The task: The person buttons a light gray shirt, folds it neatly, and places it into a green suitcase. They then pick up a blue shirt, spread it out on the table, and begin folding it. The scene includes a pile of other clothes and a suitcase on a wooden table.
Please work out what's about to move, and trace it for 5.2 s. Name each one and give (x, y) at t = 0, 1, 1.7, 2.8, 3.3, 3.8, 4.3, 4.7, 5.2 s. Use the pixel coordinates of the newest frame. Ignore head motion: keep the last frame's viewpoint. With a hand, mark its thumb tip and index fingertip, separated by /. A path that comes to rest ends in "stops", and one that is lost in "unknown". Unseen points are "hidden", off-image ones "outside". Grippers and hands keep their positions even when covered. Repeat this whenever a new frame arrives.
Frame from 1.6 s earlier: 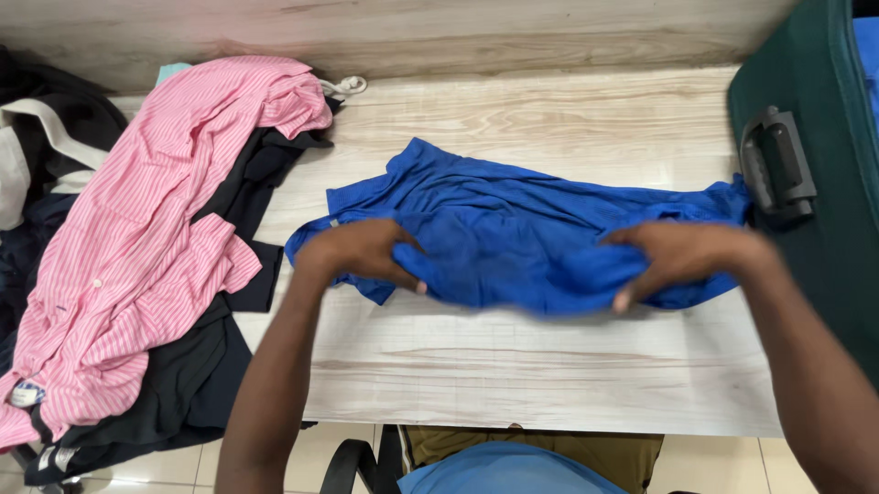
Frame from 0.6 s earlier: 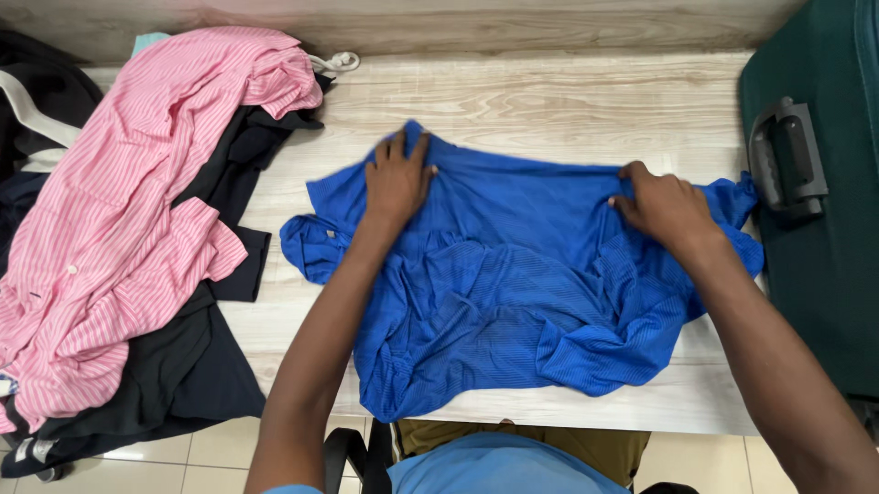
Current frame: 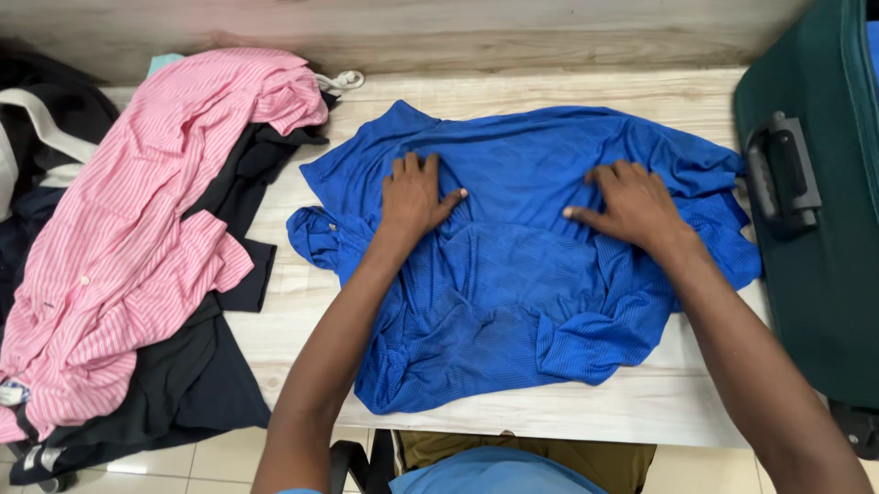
blue shirt: (519, 247) (519, 244) (513, 265) (531, 189) (528, 184) (517, 207) (515, 227) (526, 227) (520, 234)
left hand: (459, 194)/(432, 154) (429, 272)/(385, 245) (443, 252)/(424, 195) (467, 153)/(455, 111) (464, 287)/(457, 265) (485, 322)/(493, 301) (372, 303)/(295, 250) (337, 247)/(315, 235) (390, 274)/(336, 221)
right hand: (572, 206)/(591, 175) (663, 328)/(672, 310) (604, 294)/(646, 251) (594, 177)/(609, 141) (602, 251)/(615, 214) (597, 301)/(603, 283) (643, 291)/(650, 290) (667, 306)/(682, 305) (598, 303)/(611, 240)

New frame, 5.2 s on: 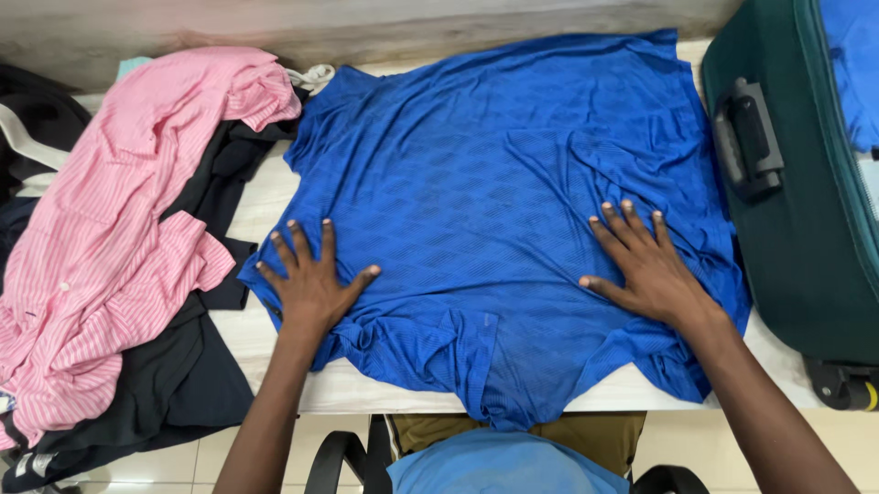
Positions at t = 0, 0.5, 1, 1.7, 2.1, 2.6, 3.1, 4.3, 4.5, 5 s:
blue shirt: (501, 220) (498, 224) (496, 221) (482, 161) (491, 162) (489, 180) (492, 175) (521, 264) (523, 264) (512, 247)
left hand: (376, 268)/(319, 219) (341, 265)/(285, 219) (424, 349)/(427, 329) (297, 131)/(259, 102) (378, 293)/(339, 259) (286, 292)/(292, 285) (377, 179)/(361, 160) (403, 239)/(404, 217) (333, 214)/(307, 199) (319, 197)/(287, 173)
right hand: (583, 283)/(593, 218) (590, 301)/(601, 270) (643, 329)/(632, 310) (594, 110)/(593, 62) (595, 237)/(608, 216) (657, 248)/(665, 228) (586, 150)/(594, 137) (644, 254)/(686, 215) (591, 204)/(606, 168) (419, 115)/(428, 77)

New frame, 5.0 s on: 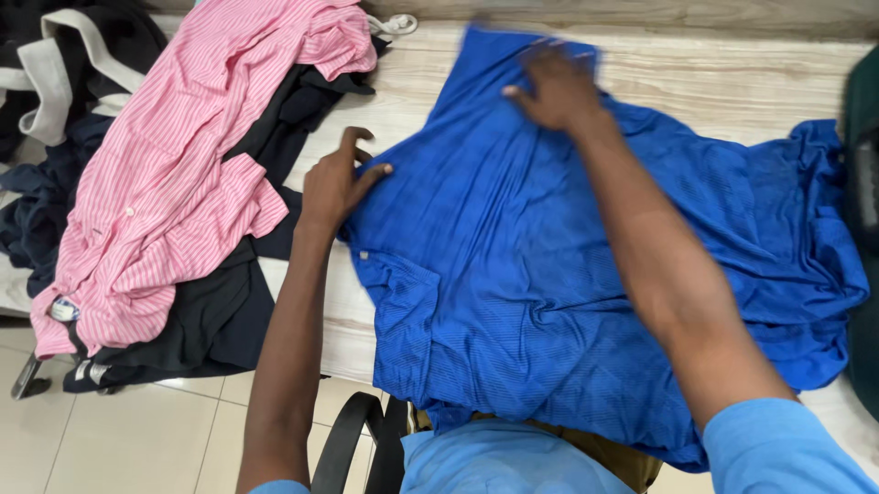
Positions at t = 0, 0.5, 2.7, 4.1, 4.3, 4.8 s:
blue shirt: (577, 261) (570, 252) (651, 71) (582, 216) (587, 231) (579, 255)
left hand: (389, 164)/(362, 131) (327, 194)/(302, 144) (407, 120)/(411, 74) (496, 171)/(491, 124) (496, 165)/(481, 104) (461, 166)/(438, 107)
right hand: (511, 95)/(530, 54) (604, 114)/(651, 64) (801, 207)/(820, 157) (662, 275)/(695, 199) (671, 298)/(697, 223) (765, 190)/(778, 172)

